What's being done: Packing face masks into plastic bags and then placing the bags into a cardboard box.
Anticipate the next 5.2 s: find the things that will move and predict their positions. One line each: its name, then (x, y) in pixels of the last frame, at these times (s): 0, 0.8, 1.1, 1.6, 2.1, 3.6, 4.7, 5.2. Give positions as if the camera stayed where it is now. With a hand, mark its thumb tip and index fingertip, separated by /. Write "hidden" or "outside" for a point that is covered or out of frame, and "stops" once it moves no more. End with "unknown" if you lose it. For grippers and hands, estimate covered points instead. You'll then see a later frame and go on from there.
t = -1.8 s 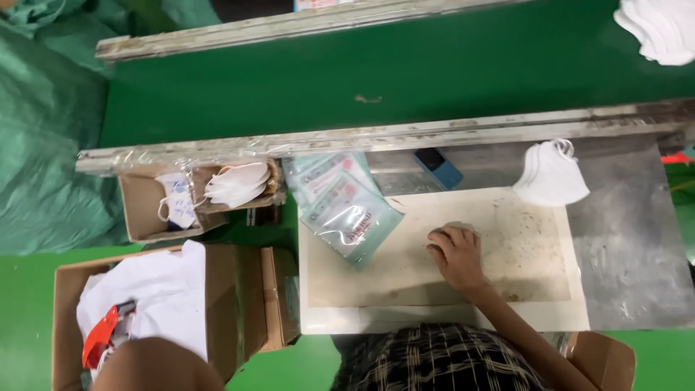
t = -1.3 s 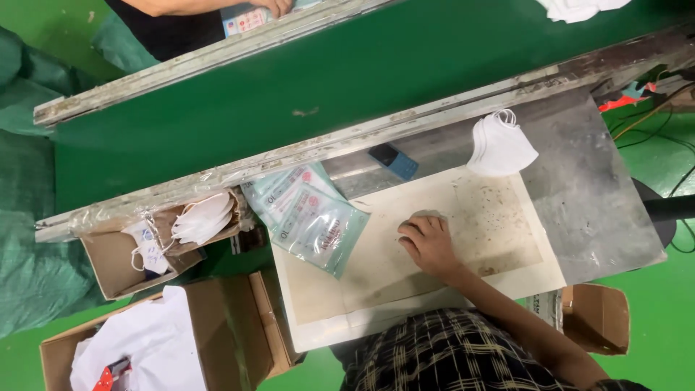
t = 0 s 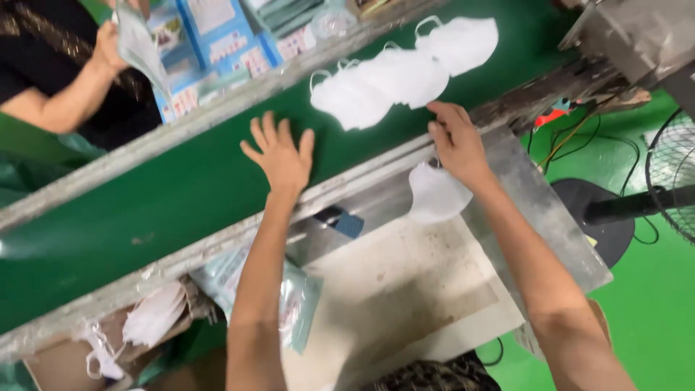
stack of white face masks: (380, 87) (348, 227) (360, 296) (350, 315) (331, 333) (334, 319) (341, 333) (306, 322)
teal printed plastic bag: (291, 304) (291, 304) (291, 304) (291, 304) (291, 304) (272, 299) (315, 291) (295, 324)
left hand: (310, 134)/(284, 121) (341, 253)/(325, 222) (370, 314)/(346, 282) (383, 320)/(338, 284) (337, 349)/(329, 328) (296, 337)/(288, 326) (345, 337)/(331, 320) (326, 329)/(314, 314)
right hand: (434, 124)/(430, 106) (379, 217)/(366, 163) (390, 289)/(375, 240) (371, 304)/(355, 258) (388, 267)/(375, 251) (353, 290)/(348, 286) (359, 296)/(353, 290) (345, 308)/(337, 295)

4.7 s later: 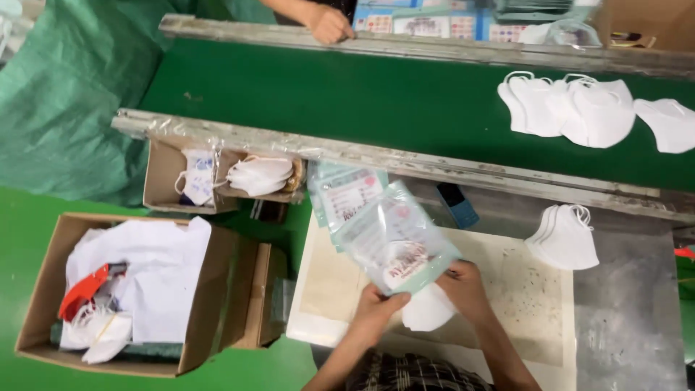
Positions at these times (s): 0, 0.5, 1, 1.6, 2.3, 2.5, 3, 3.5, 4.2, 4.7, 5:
stack of white face masks: (418, 288) (414, 256) hidden hidden hidden hidden hidden hidden hidden hidden hidden
teal printed plastic bag: (395, 241) (360, 253) (401, 301) (408, 298) (428, 308) (439, 315) (439, 311) (447, 309) (445, 327) outside hidden
left hand: (402, 294)/(397, 273) (395, 276)/(389, 257) (415, 308)/(400, 272) (395, 293)/(395, 284) (417, 293)/(416, 283) (436, 300)/(433, 292) (429, 297)/(427, 289) (430, 300)/(431, 290) (413, 281)/(414, 277) (150, 168)/(157, 140) (347, 146)/(357, 145)
right hand: (433, 273)/(428, 265) (426, 273)/(423, 257) (457, 296)/(446, 286) (453, 280)/(452, 270) (438, 293)/(439, 283) (445, 294)/(449, 297) (456, 294)/(458, 287) (454, 298)/(456, 298) (470, 307)/(473, 303) (462, 289)/(469, 269) (462, 287)/(463, 275)

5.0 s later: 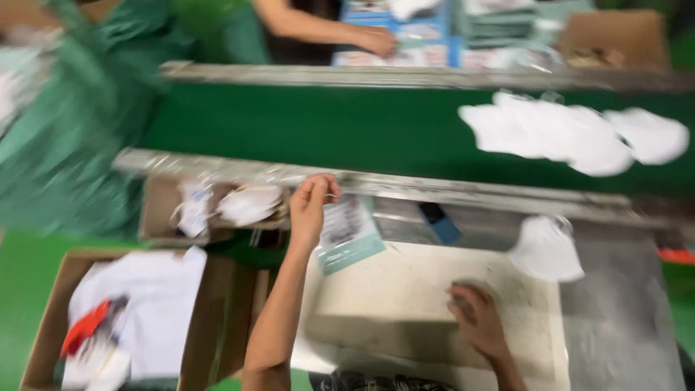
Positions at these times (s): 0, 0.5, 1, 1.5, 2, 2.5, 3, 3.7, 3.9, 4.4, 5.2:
stack of white face masks: (548, 133) (548, 136) (537, 170) (468, 274) (465, 267) (433, 342) (440, 280) (425, 272) (424, 271) (397, 274) (415, 282)
teal printed plastic bag: (350, 234) (350, 234) (350, 234) (350, 234) (350, 234) (350, 234) (350, 234) (350, 234) (355, 221) (353, 233) (381, 251)
left hand: (320, 181)/(330, 179) (478, 131)/(442, 121) (462, 191)/(463, 159) (439, 304)/(438, 256) (438, 300)/(435, 266) (385, 338)/(388, 328) (411, 297)/(410, 284) (416, 289)/(410, 269) (357, 256)/(360, 244) (361, 280)/(363, 275) (397, 301)/(391, 279)
right hand: (451, 304)/(451, 291) (585, 171)/(601, 154) (514, 197)/(546, 151) (448, 289)/(467, 245) (445, 294)/(469, 250) (492, 276)/(473, 257) (432, 301)/(443, 265) (433, 286)/(432, 281) (434, 275)/(431, 272) (407, 274)/(402, 272) (423, 278)/(419, 269)

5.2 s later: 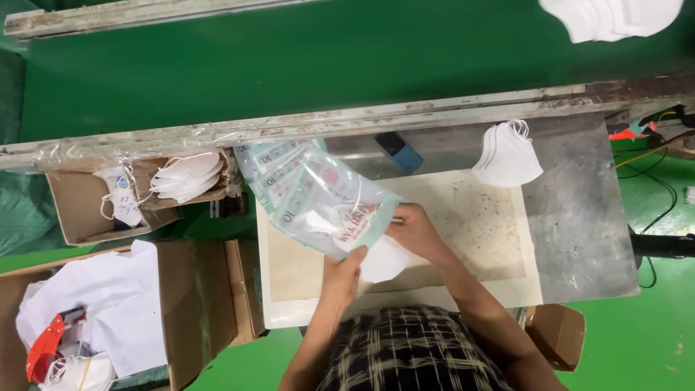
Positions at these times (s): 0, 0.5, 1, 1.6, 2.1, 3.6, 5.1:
stack of white face masks: (371, 241) (349, 226) hidden hidden hidden hidden hidden
teal printed plastic bag: (335, 206) (304, 228) (364, 255) (356, 256) (364, 257) hidden hidden
white paper sheet: (103, 304) (103, 304) (103, 304) (103, 304) (103, 304) (135, 318) (86, 351)
left hand: (362, 251)/(352, 229) (350, 238)/(342, 219) (355, 264)/(343, 237) (332, 248)/(331, 239) (358, 256)/(358, 246) (198, 283)/(173, 295) outside
right hand: (383, 222)/(378, 213) (378, 231)/(374, 213) (382, 254)/(373, 246) (393, 233)/(394, 228) (381, 250)/(381, 238) (253, 254)/(241, 247) (155, 277)/(150, 248)

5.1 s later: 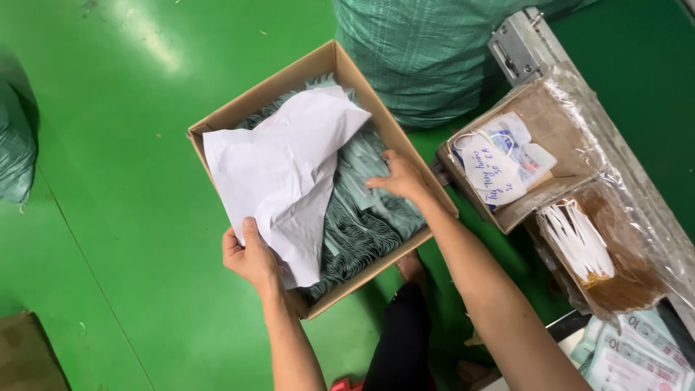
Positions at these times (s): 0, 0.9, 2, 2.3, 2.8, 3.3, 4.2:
white paper sheet: (285, 174) (287, 179) (300, 182) (273, 177) (268, 179) (272, 180) (288, 169)
thick stack of teal plastic bags: (375, 179) (374, 177) (382, 178) (384, 181) (380, 173) (373, 165) (370, 162)
left hand: (246, 220)/(245, 219) (252, 226)/(254, 226) (373, 236)/(374, 227) (365, 196)/(359, 157) (354, 204)/(345, 173) (352, 202)/(346, 176) (275, 232)/(216, 197)
right hand: (367, 185)/(386, 153) (357, 174)/(375, 147) (376, 193)/(382, 170) (380, 185)/(379, 172) (364, 150)/(369, 152) (367, 169)/(373, 141) (359, 157)/(370, 136)

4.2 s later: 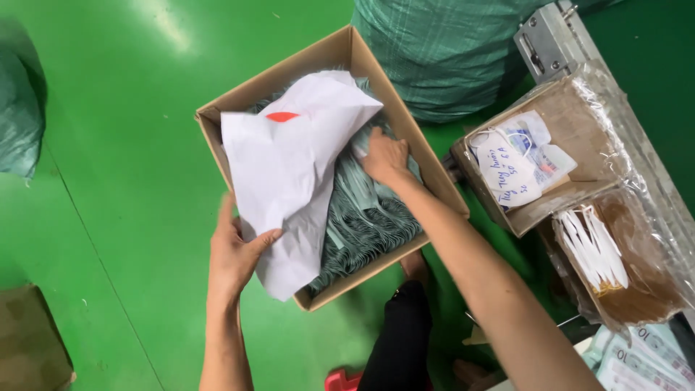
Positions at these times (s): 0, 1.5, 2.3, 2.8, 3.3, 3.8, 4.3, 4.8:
white paper sheet: (293, 168) (320, 176) (320, 176) (320, 176) (318, 178) (307, 173) (296, 164) (292, 157)
red tape dispenser: (281, 116) (281, 116) (281, 116) (281, 116) (287, 153) (275, 163) (268, 155) (184, 128)
thick stack of teal plastic bags: (378, 163) (372, 244) (368, 240) (355, 276) (344, 289) stops
left hand: (276, 230)/(218, 191) (339, 281)/(307, 222) (336, 211)/(335, 189) (305, 238)/(317, 226) (295, 175)/(310, 140) (283, 169)/(294, 150) (261, 163)/(278, 148) (186, 117)/(185, 91)
right hand: (366, 157)/(379, 136) (401, 252)/(386, 204) (354, 266)/(348, 256) (377, 270)/(337, 249) (333, 225)/(326, 198) (332, 199)/(323, 169) (320, 201)/(345, 165) (328, 191)/(355, 152)

